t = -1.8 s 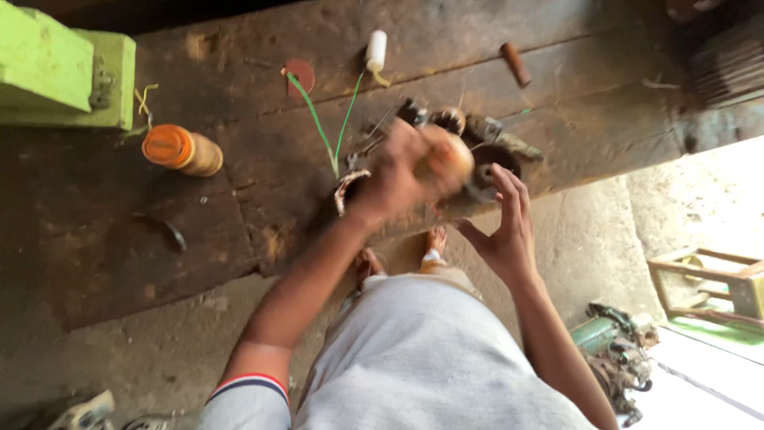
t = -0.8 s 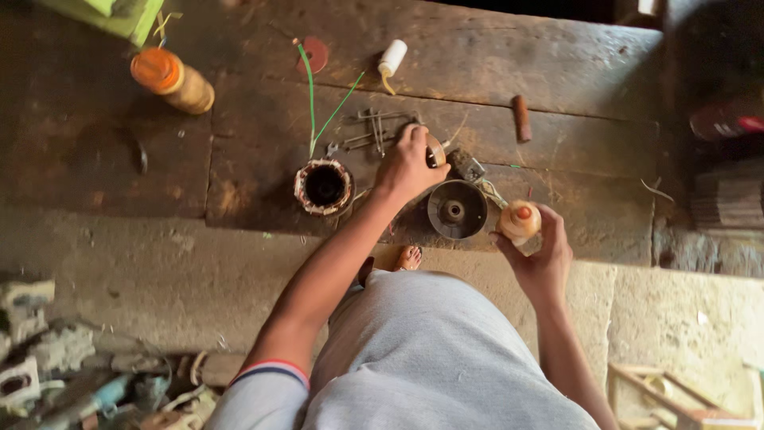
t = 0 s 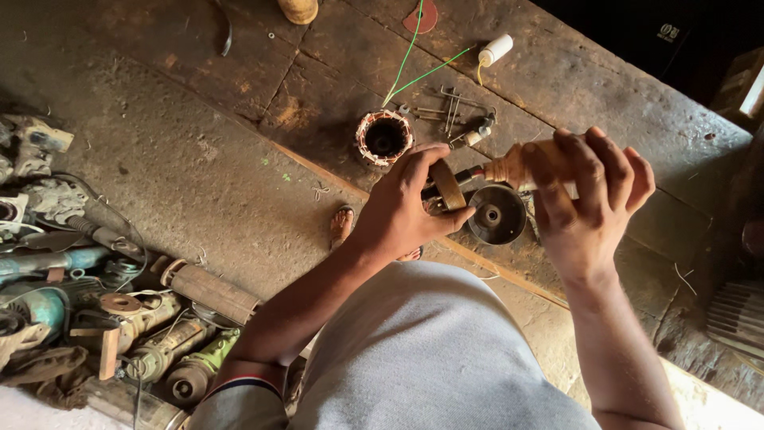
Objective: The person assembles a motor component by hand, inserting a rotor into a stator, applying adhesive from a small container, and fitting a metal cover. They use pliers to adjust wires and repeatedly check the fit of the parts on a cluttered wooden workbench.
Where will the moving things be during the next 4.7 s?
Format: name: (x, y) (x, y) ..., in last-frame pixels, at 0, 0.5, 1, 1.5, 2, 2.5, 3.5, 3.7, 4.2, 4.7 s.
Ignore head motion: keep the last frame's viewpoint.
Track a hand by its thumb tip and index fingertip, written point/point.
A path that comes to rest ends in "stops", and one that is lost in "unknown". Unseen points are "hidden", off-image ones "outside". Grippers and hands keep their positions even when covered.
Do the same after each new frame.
orange squeeze bottle with red nozzle: (535, 165) (545, 177) (633, 199) (572, 202) stops
metal rotor with shaft: (446, 185) (453, 192) (451, 199) (441, 170) (434, 135) (374, 130) (353, 127) (355, 126) stops
copper-wound stator with green wires: (384, 137) (384, 137) (384, 137) (384, 137) (384, 137) (379, 154) (389, 162) stops
left hand: (469, 211)/(444, 144) (472, 217)/(454, 151) (467, 224)/(448, 172) (467, 195)/(439, 151) (418, 159)/(428, 114) (338, 172)/(340, 92) (357, 178)/(363, 105) stops
right hand: (545, 170)/(531, 152) (545, 176)/(534, 158) (599, 196)/(650, 191) (483, 227)/(488, 213) (415, 193)/(415, 186) (407, 158)/(410, 152) (372, 139)/(386, 142) (372, 142)/(384, 140) (376, 142)/(384, 135) (371, 137)/(373, 134)

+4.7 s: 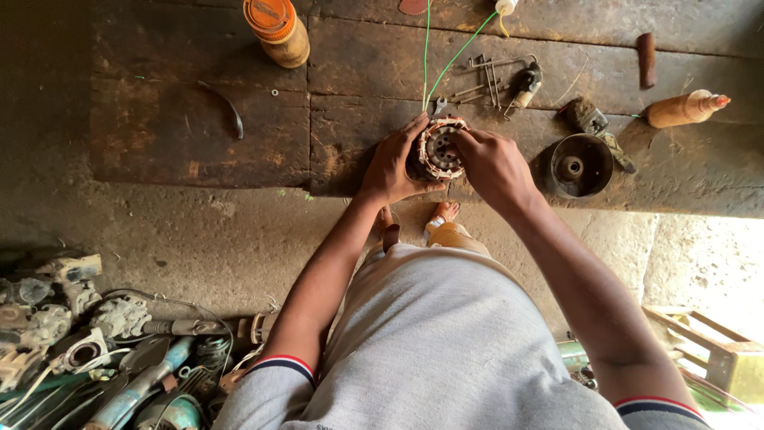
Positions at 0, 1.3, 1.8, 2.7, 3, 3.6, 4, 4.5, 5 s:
right hand: (452, 144)/(449, 140) (450, 148)/(452, 129) (453, 148)/(452, 137) (453, 148)/(455, 138) (442, 145)/(464, 128) (438, 146)/(457, 123) (441, 146)/(462, 135) (450, 143)/(450, 132) (449, 143)/(447, 134)

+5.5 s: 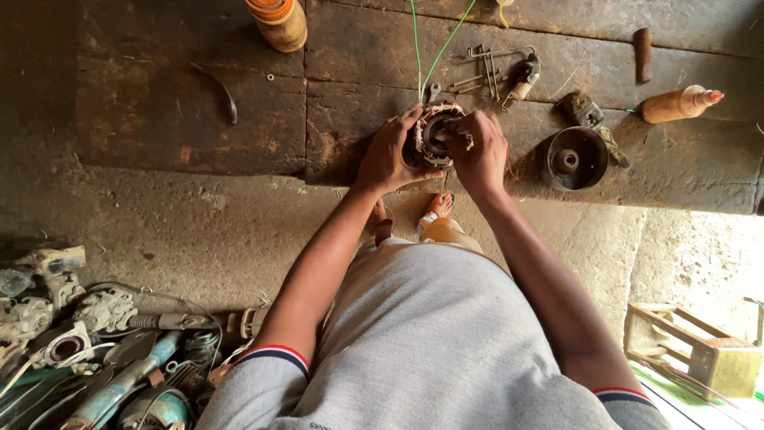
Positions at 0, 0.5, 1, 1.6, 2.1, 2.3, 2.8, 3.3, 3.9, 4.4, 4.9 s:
copper-wound stator with green wires: (441, 136) (441, 136) (440, 135) (441, 137) (440, 136) (434, 131) (434, 118) (430, 112) (442, 117) (442, 121) (445, 124)
left hand: (440, 178)/(418, 106) (441, 175)/(420, 105) (441, 175)/(420, 104) (428, 122)/(421, 107) (417, 112)/(420, 102) (414, 112)/(408, 85) (408, 97)/(400, 88) (400, 105)/(393, 82) (442, 154)/(433, 132) (448, 155)/(441, 134) (440, 148)/(440, 135)
right hand: (443, 135)/(458, 128) (445, 136)/(455, 124) (444, 134)/(457, 125) (443, 174)/(448, 142) (452, 164)/(446, 149) (459, 157)/(458, 133) (435, 93)/(432, 91) (438, 86)/(427, 78) (468, 153)/(457, 131) (463, 147)/(455, 136) (460, 149)/(451, 136)

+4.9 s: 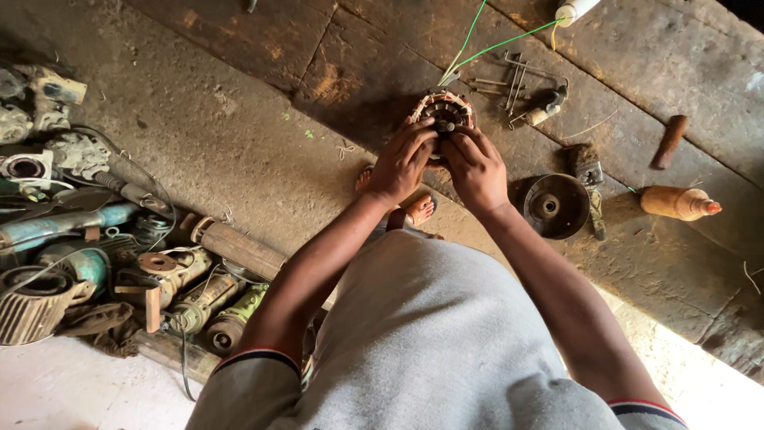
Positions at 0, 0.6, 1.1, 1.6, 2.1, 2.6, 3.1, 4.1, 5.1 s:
metal rotor with shaft: (444, 122) (444, 122) (444, 122) (444, 122) (444, 122) (444, 122) (444, 122) (426, 123) (433, 122)
copper-wound stator with green wires: (443, 127) (433, 126) (428, 117) (414, 104) (425, 121) (426, 125) (426, 120) (419, 117) (426, 120)
left hand: (428, 147)/(434, 135) (410, 149)/(425, 137) (413, 154)/(419, 145) (410, 163)/(405, 74) (413, 172)/(433, 90) stops
right hand: (445, 157)/(442, 140) (463, 131)/(481, 115) (457, 122)/(469, 106) (447, 136)/(458, 113) (427, 168)/(432, 148) (432, 172)/(435, 153) (424, 168)/(451, 149) (438, 136)/(447, 119) (418, 132)/(472, 117)

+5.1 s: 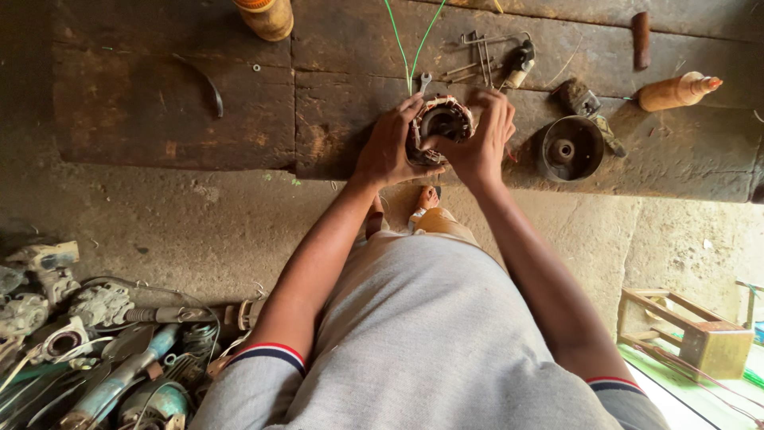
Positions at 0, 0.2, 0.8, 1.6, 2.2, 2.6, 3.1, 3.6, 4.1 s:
orange squeeze bottle with red nozzle: (676, 92) (676, 92) (676, 92) (676, 92) (692, 103) (709, 92) (688, 105) (596, 117) (605, 120)
round dark metal motor cover: (571, 149) (571, 149) (571, 149) (572, 155) (584, 159) (558, 155) (523, 112) (498, 103) (513, 115)
left hand: (438, 173)/(418, 98) (441, 170)/(419, 98) (438, 171)/(418, 100) (426, 160)/(405, 106) (493, 189)/(487, 178) (540, 168)/(510, 154) (490, 136)/(474, 97) (473, 137)/(444, 88) (488, 146)/(460, 100)
right hand: (427, 140)/(469, 102) (443, 141)/(455, 106) (439, 133)/(451, 119) (597, 158)/(621, 160) (637, 110)/(697, 102) (661, 95)/(704, 83) (627, 97)/(675, 48) (590, 84)/(564, 65) (585, 92)/(567, 83)

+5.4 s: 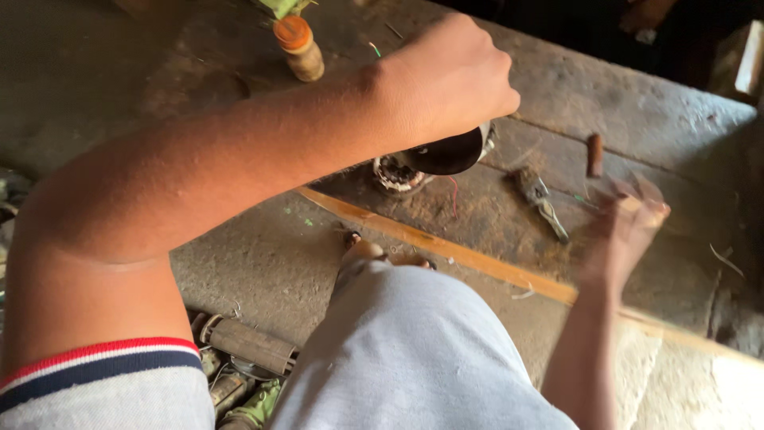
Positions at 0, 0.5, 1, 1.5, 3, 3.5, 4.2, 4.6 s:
orange squeeze bottle with red nozzle: (630, 215) (654, 221) stops
round dark metal motor cover: (448, 143) (466, 164) (435, 153) (459, 149) (447, 151) (449, 144) stops
copper-wound stator with green wires: (401, 174) (401, 174) hidden hidden (435, 173) (434, 163) stops
left hand: (470, 98)/(461, 99) (480, 128)/(504, 111) (389, 148)/(391, 129) (403, 168)/(401, 160) (421, 157)/(423, 168) (423, 170)/(421, 176) (420, 166)/(422, 169) (418, 158)/(423, 167)
right hand: (629, 198)/(637, 188) (510, 169)/(469, 134) (419, 190)/(456, 130) (420, 184)/(474, 127) (432, 179)/(466, 122) (440, 173)/(469, 114) (447, 178)/(449, 111) (445, 180)/(447, 113)

